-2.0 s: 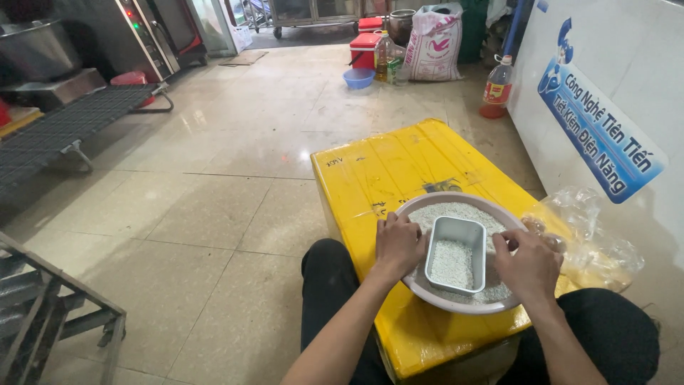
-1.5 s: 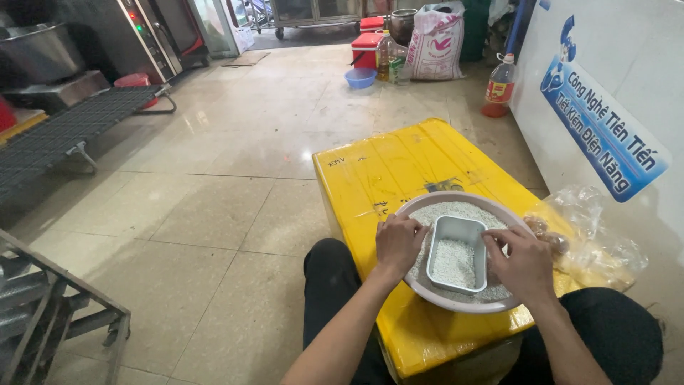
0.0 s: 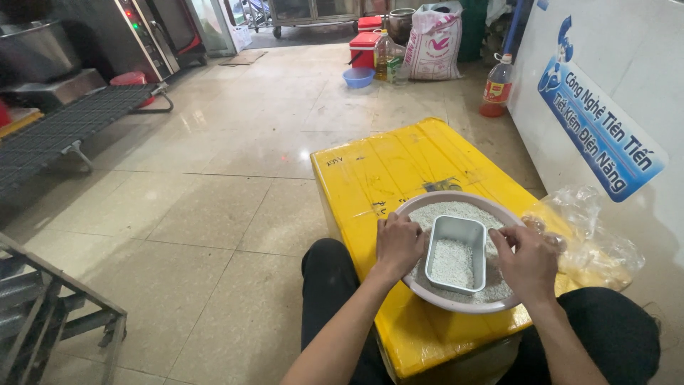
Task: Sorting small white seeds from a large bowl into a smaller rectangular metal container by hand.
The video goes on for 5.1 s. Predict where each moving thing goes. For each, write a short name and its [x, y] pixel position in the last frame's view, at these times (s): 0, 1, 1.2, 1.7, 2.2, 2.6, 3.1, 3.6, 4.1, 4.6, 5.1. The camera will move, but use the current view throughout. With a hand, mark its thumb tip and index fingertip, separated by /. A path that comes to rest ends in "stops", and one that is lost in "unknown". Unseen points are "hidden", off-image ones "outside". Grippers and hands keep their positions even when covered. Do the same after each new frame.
pinch of small white seeds: [493, 231] [476, 236] [443, 236] [490, 245] [498, 233] [475, 236] [431, 225] [445, 238] [495, 239] [477, 236] [443, 239]
left hand: [425, 232]/[417, 236] [435, 231]/[431, 231] [440, 237]/[437, 236] [424, 229]/[420, 228] [421, 231]/[416, 233] [423, 226]/[414, 231] [431, 223]/[419, 231] [445, 241]/[436, 239] [421, 230]/[410, 231] [427, 225]/[419, 228] [443, 241]/[437, 239]
right hand: [495, 235]/[501, 241] [480, 241]/[479, 239] [498, 235]/[493, 229] [491, 253]/[490, 248] [498, 236]/[500, 239] [478, 240]/[481, 239] [491, 240]/[494, 240] [496, 247]/[501, 245] [497, 242]/[503, 245] [480, 240]/[483, 238] [499, 247]/[504, 249]

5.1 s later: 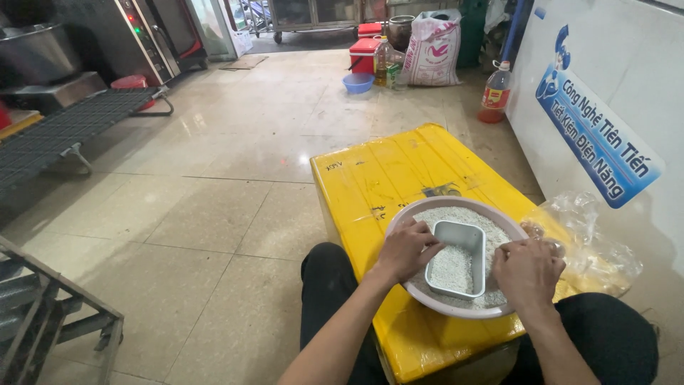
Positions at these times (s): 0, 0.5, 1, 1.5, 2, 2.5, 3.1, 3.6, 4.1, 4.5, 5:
pinch of small white seeds: [442, 244] [495, 244] [472, 248] [444, 242] [490, 248] [476, 244] [446, 246] [490, 244] [468, 247] [440, 236] [445, 239]
left hand: [442, 246]/[437, 244] [427, 237]/[416, 243] [430, 233]/[425, 234] [440, 245]/[439, 243] [427, 235]/[423, 236] [425, 239]/[419, 239] [444, 247]/[438, 245] [425, 238]/[416, 241] [427, 235]/[418, 238] [442, 238]/[432, 239] [441, 241]/[435, 242]
right hand: [499, 253]/[503, 255] [496, 245]/[504, 254] [475, 249]/[481, 250] [490, 242]/[493, 243] [492, 250]/[495, 248] [480, 248]/[482, 248] [496, 256]/[499, 255] [494, 246]/[500, 251] [474, 250]/[481, 248] [495, 243]/[501, 244] [497, 246]/[501, 249]

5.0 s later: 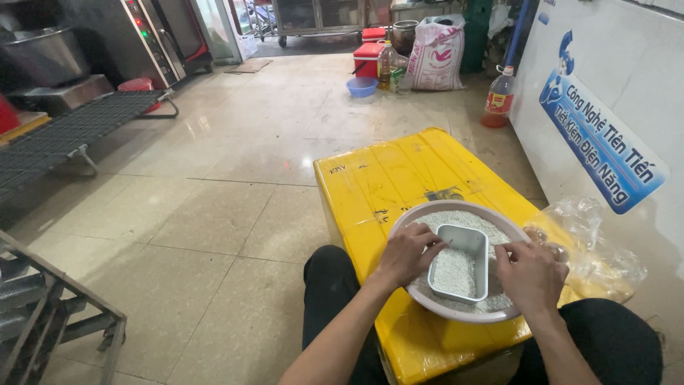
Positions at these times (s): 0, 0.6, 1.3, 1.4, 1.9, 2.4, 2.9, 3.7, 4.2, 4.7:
pinch of small white seeds: [448, 243] [494, 256] [472, 250] [476, 248] [445, 248] [492, 250] [486, 243] [445, 249] [495, 246] [484, 244]
left hand: [444, 245]/[438, 246] [429, 239]/[423, 240] [427, 235]/[418, 242] [428, 235]/[419, 241] [443, 249]/[438, 248] [426, 242]/[416, 245] [422, 244]/[415, 246] [444, 249]/[438, 247] [428, 242]/[417, 247] [425, 234]/[420, 235]
right hand: [500, 250]/[503, 253] [496, 260]/[499, 260] [478, 254]/[482, 252] [481, 252]/[482, 247] [495, 260]/[496, 258] [493, 253]/[501, 257] [488, 251]/[486, 246] [496, 264]/[494, 261] [498, 250]/[503, 253] [487, 251]/[487, 246]

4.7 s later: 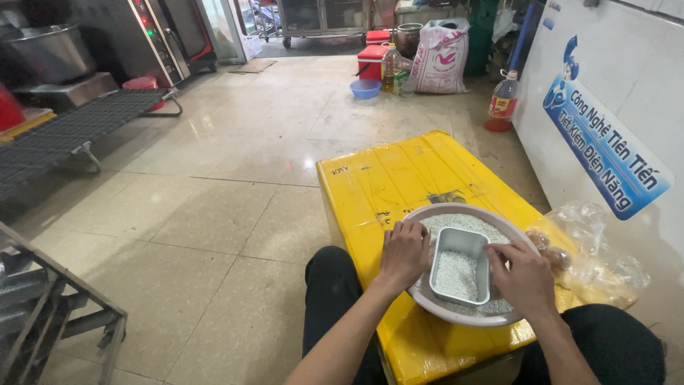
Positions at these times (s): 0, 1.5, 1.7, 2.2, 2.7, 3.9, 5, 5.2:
pinch of small white seeds: [486, 247] [482, 250] [477, 254] [449, 249] [496, 257] [450, 251] [485, 248] [443, 246]
left hand: [427, 236]/[423, 237] [433, 242]/[424, 244] [430, 239]/[424, 243] [448, 252]/[439, 252] [433, 242]/[424, 246] [447, 253]/[444, 251] [432, 242]/[425, 244] [442, 247]/[437, 247]
right hand: [490, 254]/[490, 249] [484, 255]/[490, 254] [481, 262]/[483, 258] [501, 258]/[503, 261] [497, 261]/[501, 263] [498, 263]/[497, 258] [489, 256]/[487, 249] [500, 257]/[496, 251]

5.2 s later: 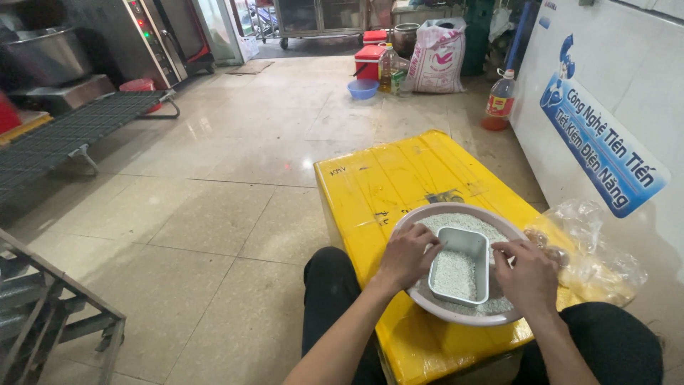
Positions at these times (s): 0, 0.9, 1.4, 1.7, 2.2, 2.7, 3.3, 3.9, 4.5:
pinch of small white seeds: [440, 245] [489, 245] [488, 247] [444, 246] [493, 254] [476, 251] [430, 242] [443, 246] [476, 251]
left hand: [439, 246]/[434, 246] [427, 245]/[419, 246] [431, 242]/[420, 245] [442, 247]/[436, 247] [431, 241]/[423, 244] [429, 242]/[422, 244] [427, 242]/[423, 240] [443, 249]/[439, 246] [430, 245]/[421, 249]
right hand: [497, 256]/[494, 250] [491, 248]/[499, 253] [492, 252]/[493, 250] [499, 259]/[501, 259] [496, 257]/[500, 260] [481, 257]/[481, 251] [501, 255]/[500, 252] [496, 266]/[494, 262] [480, 256]/[487, 254]

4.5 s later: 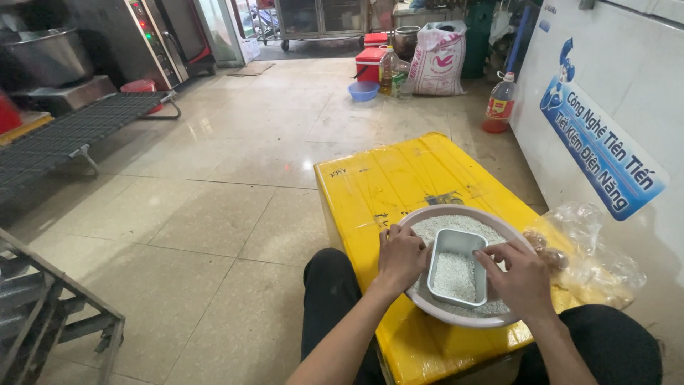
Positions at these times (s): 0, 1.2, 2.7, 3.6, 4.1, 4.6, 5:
pinch of small white seeds: [476, 252] [449, 253] [447, 249] [488, 243] [433, 238] [440, 242] [488, 255]
left hand: [429, 247]/[421, 250] [446, 256]/[439, 254] [444, 249]/[435, 250] [425, 244]/[414, 244] [433, 239]/[427, 239] [439, 245]/[433, 240] [425, 247]/[417, 249]
right hand: [479, 257]/[486, 256] [502, 264]/[506, 265] [497, 255]/[495, 247] [489, 250]/[494, 248] [494, 252]/[492, 248] [493, 264]/[496, 263] [488, 257]/[500, 266]

